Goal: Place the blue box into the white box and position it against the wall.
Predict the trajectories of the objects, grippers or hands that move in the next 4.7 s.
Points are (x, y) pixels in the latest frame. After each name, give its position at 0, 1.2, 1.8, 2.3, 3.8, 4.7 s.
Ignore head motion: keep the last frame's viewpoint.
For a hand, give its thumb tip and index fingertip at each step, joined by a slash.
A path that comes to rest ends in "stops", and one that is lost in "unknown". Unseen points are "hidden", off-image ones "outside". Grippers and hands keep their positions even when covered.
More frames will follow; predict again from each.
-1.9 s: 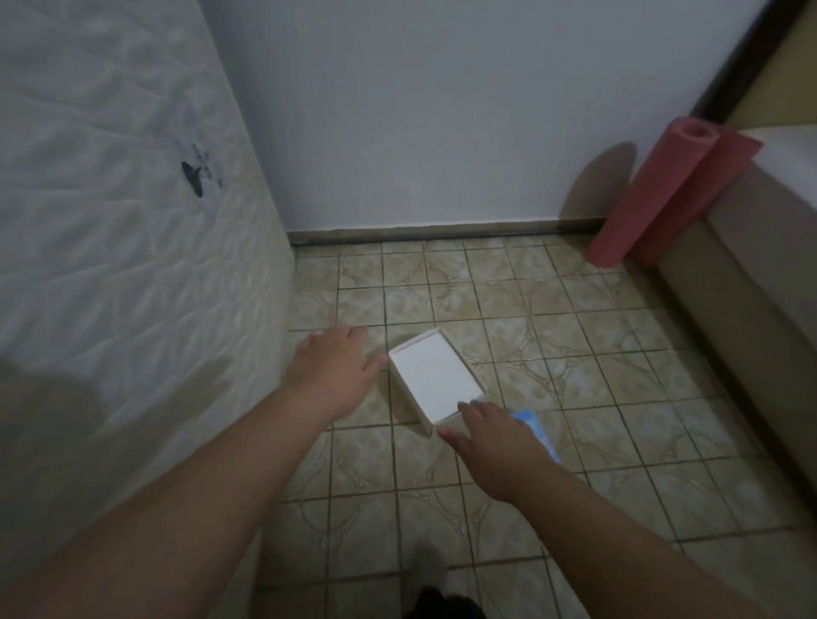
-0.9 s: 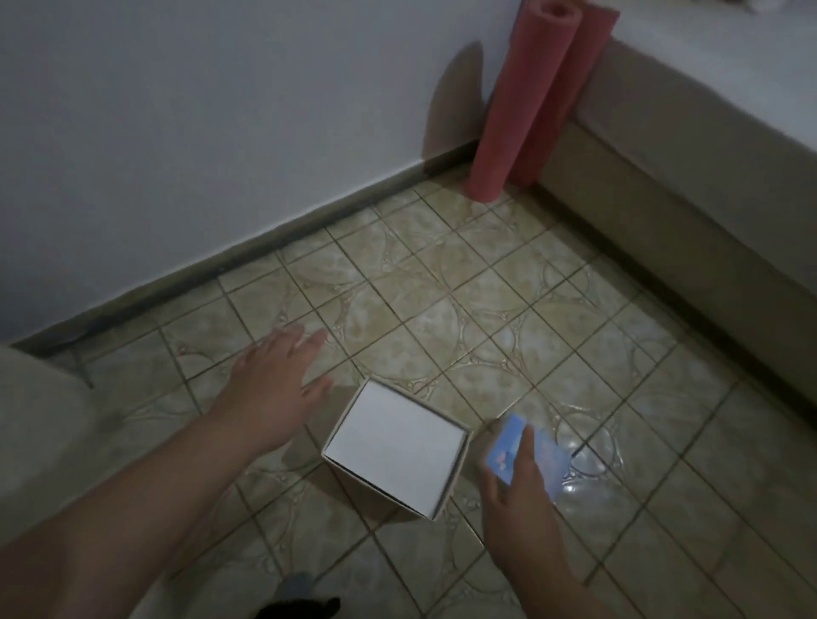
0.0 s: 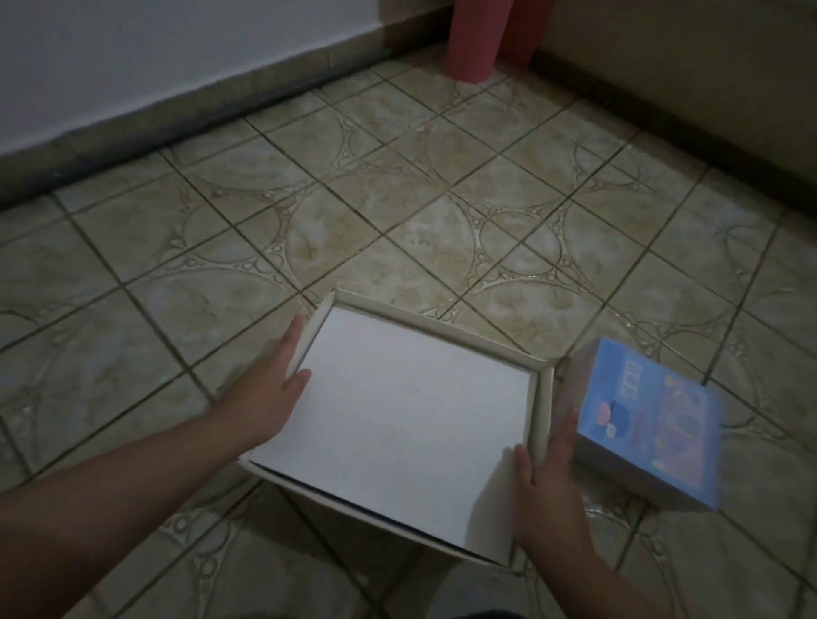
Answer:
white cardboard box: (406, 428) (174, 226) outside outside outside outside
left hand: (310, 364)/(296, 308) outside outside outside outside (599, 376)/(561, 329)
right hand: (516, 445)/(567, 401) (378, 189)/(380, 117) outside (21, 160)/outside (359, 94)/outside (744, 455)/(808, 439)

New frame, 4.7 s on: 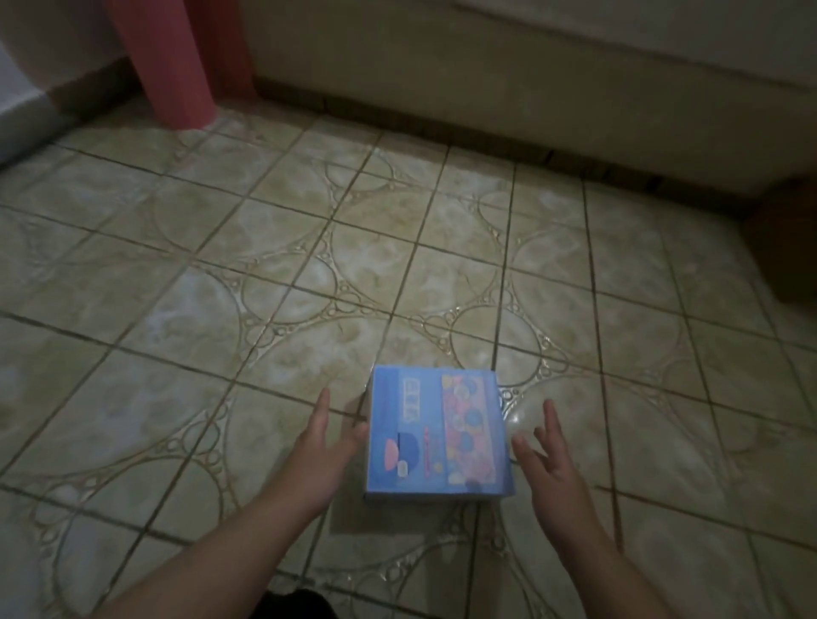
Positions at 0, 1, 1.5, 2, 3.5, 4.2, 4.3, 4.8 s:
blue printed box: (434, 431) (337, 389) outside hidden outside outside outside outside
left hand: (368, 422)/(325, 382) (294, 389)/(258, 352) outside unknown
right hand: (509, 435)/(547, 395) (376, 383)/(394, 346) outside unknown

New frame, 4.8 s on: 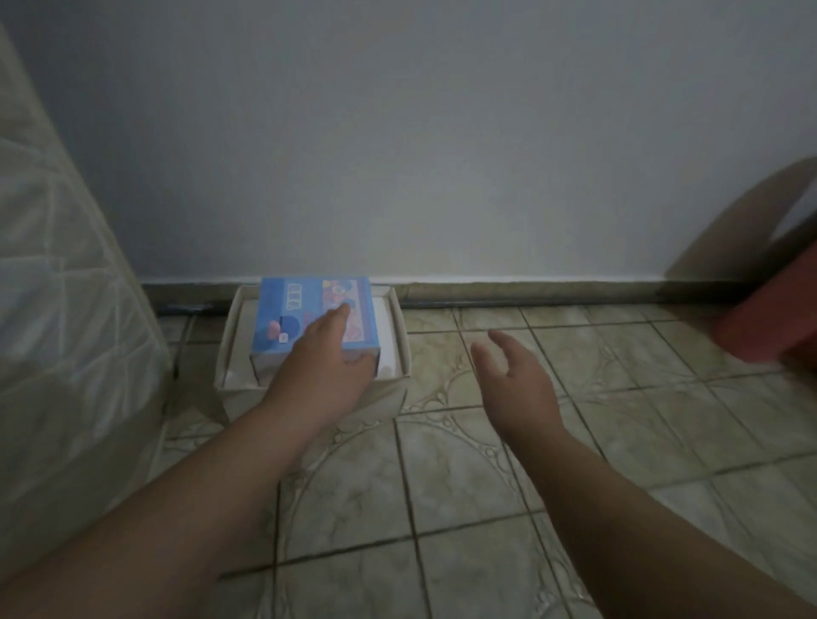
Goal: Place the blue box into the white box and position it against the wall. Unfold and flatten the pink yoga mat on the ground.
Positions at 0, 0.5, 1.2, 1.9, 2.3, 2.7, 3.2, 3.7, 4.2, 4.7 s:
pink yoga mat: (779, 313) (779, 313) (779, 313) (779, 313) (779, 313) (779, 313) (779, 313) (778, 309) (760, 316) outside
left hand: (372, 345)/(344, 296) outside/(807, 80) unknown
right hand: (478, 341)/(490, 326) outside unknown

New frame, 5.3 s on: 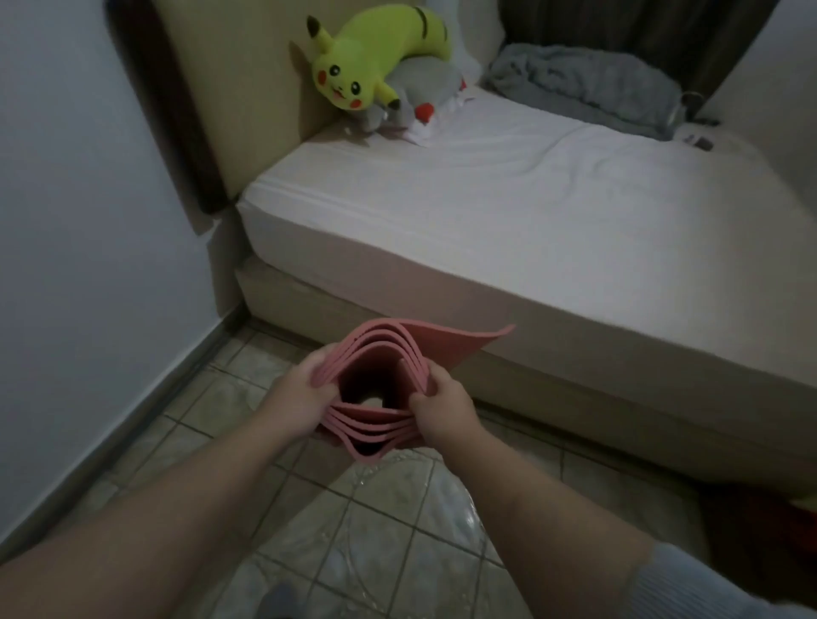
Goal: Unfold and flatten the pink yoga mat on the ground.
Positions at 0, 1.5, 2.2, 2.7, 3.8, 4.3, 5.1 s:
pink yoga mat: (380, 383) outside outside outside (428, 597) (423, 617) (406, 608)
left hand: (334, 390)/(344, 347) outside outside outside outside outside outside
right hand: (418, 403)/(412, 360) outside outside outside outside outside outside

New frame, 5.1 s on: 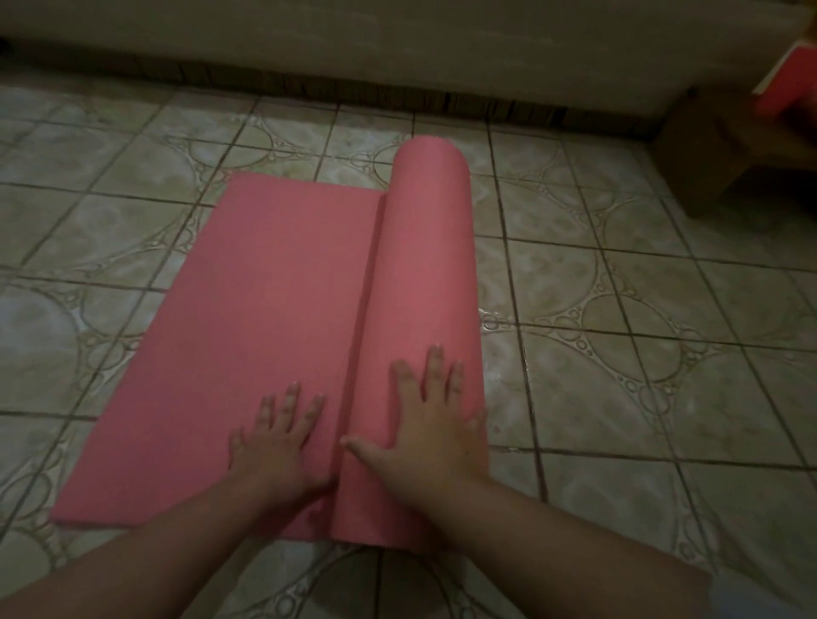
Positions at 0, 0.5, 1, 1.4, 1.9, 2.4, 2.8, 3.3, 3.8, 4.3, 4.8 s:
pink yoga mat: (332, 345) (351, 350) (346, 354) (292, 378) (330, 379) (335, 377) (312, 374) (309, 381) (321, 375) (300, 373) (280, 386)
left hand: (338, 473)/(314, 389) (346, 482)/(313, 389) (332, 493)/(302, 396) (286, 513)/(243, 419) (350, 479)/(321, 399) (355, 501)/(322, 402) (321, 497)/(289, 397) (301, 499)/(258, 406) (360, 473)/(315, 385) (341, 480)/(300, 386) (279, 492)/(229, 400)
right hand: (345, 437)/(398, 353) (451, 424)/(492, 357) (428, 412)/(492, 326) (354, 444)/(435, 356) (503, 408)/(528, 346) (466, 432)/(534, 344) (422, 426)/(494, 339) (475, 438)/(527, 350) (450, 409)/(530, 347) (438, 414)/(512, 337) (451, 430)/(513, 352)

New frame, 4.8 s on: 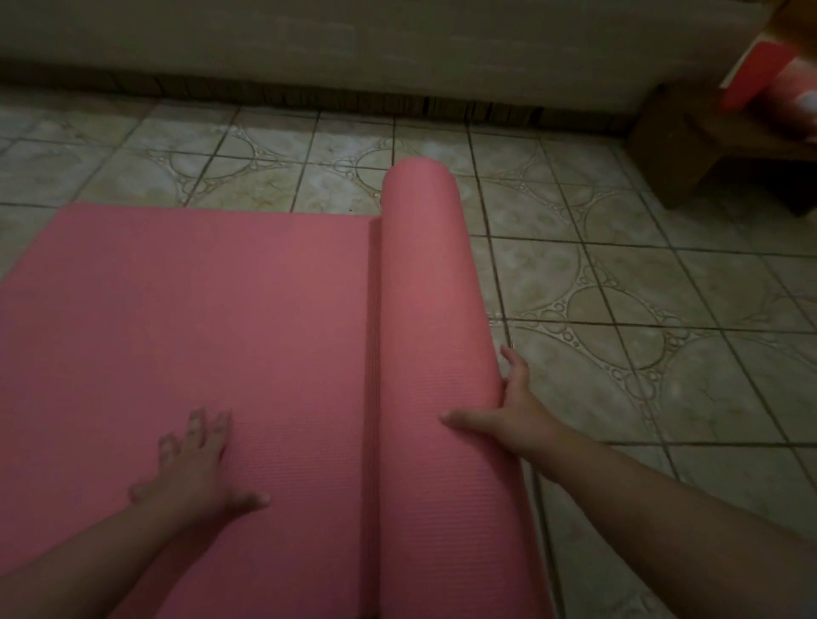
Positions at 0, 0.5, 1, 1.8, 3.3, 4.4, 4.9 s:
pink yoga mat: (268, 389) (295, 387) (270, 384) (290, 382) (306, 388) (323, 393) (315, 389)
left hand: (272, 497)/(218, 407) (328, 489)/(278, 402) (274, 494)/(236, 400) (362, 498)/(334, 396) (343, 504)/(322, 403) (376, 470)/(358, 390) (354, 484)/(339, 388)
right hand: (440, 423)/(498, 345) (482, 400)/(523, 363) (438, 409)/(484, 366) (488, 392)/(553, 342) (533, 401)/(561, 362) (546, 393)/(571, 368) (511, 414)/(551, 361)

